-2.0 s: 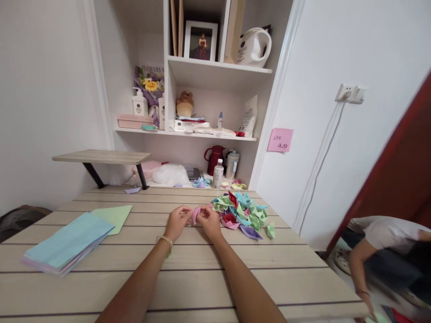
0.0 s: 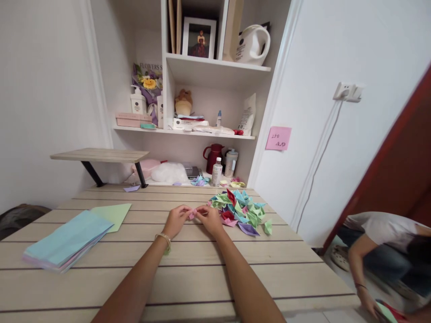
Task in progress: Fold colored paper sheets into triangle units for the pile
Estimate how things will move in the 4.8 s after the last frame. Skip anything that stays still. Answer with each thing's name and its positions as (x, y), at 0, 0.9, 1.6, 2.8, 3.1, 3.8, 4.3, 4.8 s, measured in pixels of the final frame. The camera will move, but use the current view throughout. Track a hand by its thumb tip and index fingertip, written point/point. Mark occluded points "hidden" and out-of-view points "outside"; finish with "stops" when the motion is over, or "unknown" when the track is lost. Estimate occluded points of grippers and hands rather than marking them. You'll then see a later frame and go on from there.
pink folded paper: (193, 214) (192, 217) (189, 219) (191, 207) (191, 207) (186, 204) (185, 208) (189, 204)
left hand: (194, 213)/(194, 213) (194, 214)/(194, 215) (190, 209)/(190, 210) (192, 211)/(190, 208) (191, 210)/(191, 210) (184, 205)/(185, 205) (182, 203)/(185, 202) (183, 204)/(183, 202)

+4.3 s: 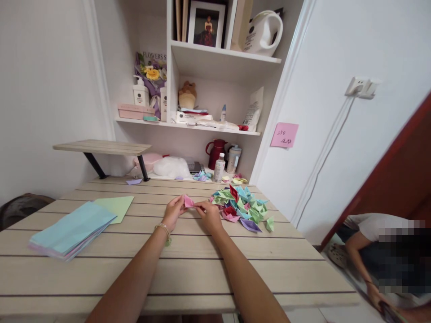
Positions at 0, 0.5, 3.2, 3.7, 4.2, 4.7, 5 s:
pink folded paper: (188, 202) (191, 198) (229, 189) stops
light blue paper sheet: (74, 226) (74, 226) (190, 205) (194, 204) (187, 203) (188, 196) (182, 197)
right hand: (197, 208)/(192, 207) (201, 205)/(198, 204) (208, 208)/(204, 203) (210, 209)/(207, 203) (196, 209)/(195, 208) (201, 203)/(197, 197) (195, 213)/(191, 201)

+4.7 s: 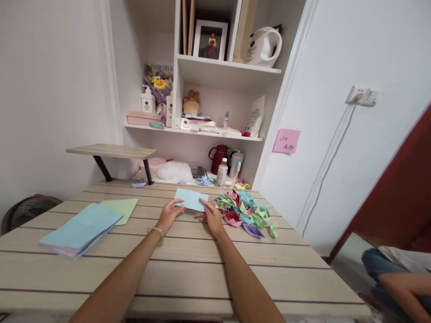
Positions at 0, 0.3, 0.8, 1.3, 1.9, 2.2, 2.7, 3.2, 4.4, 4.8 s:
light blue paper sheet: (191, 199) (186, 201) (186, 204) (190, 203) (188, 200) (188, 199) (191, 203) (194, 205) (194, 208) (195, 216)
left hand: (184, 208)/(182, 203) (187, 212)/(187, 204) (189, 215)/(189, 211) (189, 215)/(181, 202) (189, 211)/(188, 208) (186, 206)/(187, 206) (189, 212)/(189, 201) (191, 213)/(189, 209) (187, 209)/(189, 207) (189, 211)/(190, 213)
right hand: (204, 207)/(201, 201) (198, 217)/(194, 205) (197, 214)/(198, 211) (197, 214)/(200, 205) (200, 210)/(200, 210) (198, 210)/(199, 212) (196, 217)/(195, 205) (200, 209)/(202, 204) (200, 208)/(198, 205) (198, 214)/(197, 209)

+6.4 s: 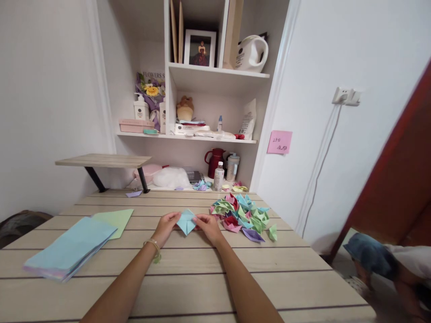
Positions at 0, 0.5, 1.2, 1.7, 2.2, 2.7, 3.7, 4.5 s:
light blue paper sheet: (187, 222) (188, 222) (188, 226) (188, 227) (187, 226) (181, 216) (190, 212) (189, 217)
left hand: (182, 216)/(185, 214) (185, 221)/(187, 213) (189, 228)/(188, 218) (190, 226)/(184, 213) (189, 226)/(186, 214) (182, 218)/(178, 211) stops

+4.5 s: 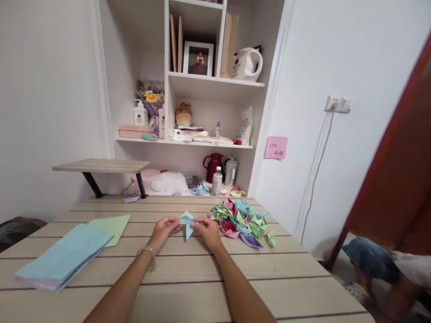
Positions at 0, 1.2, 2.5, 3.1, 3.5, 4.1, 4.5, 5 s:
left hand: (180, 222)/(178, 221) (187, 232)/(183, 229) (183, 227)/(183, 224) (184, 227)/(184, 224) (188, 230)/(186, 225) (186, 226)/(185, 225) (188, 229)/(186, 226) (187, 228)/(189, 232)
right hand: (193, 226)/(193, 221) (193, 227)/(195, 221) (190, 225)/(186, 226) (189, 230)/(188, 223) (193, 231)/(190, 226) (193, 229)/(189, 224) stops

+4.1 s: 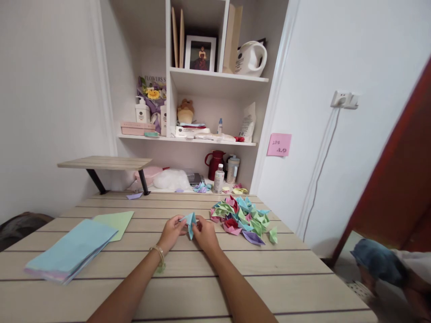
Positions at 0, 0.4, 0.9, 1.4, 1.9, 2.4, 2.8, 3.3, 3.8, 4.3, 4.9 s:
light blue paper sheet: (191, 224) (192, 220) (189, 225) (187, 225) (192, 222) (190, 225) (190, 221) (191, 225) (191, 228) (190, 235) (187, 215)

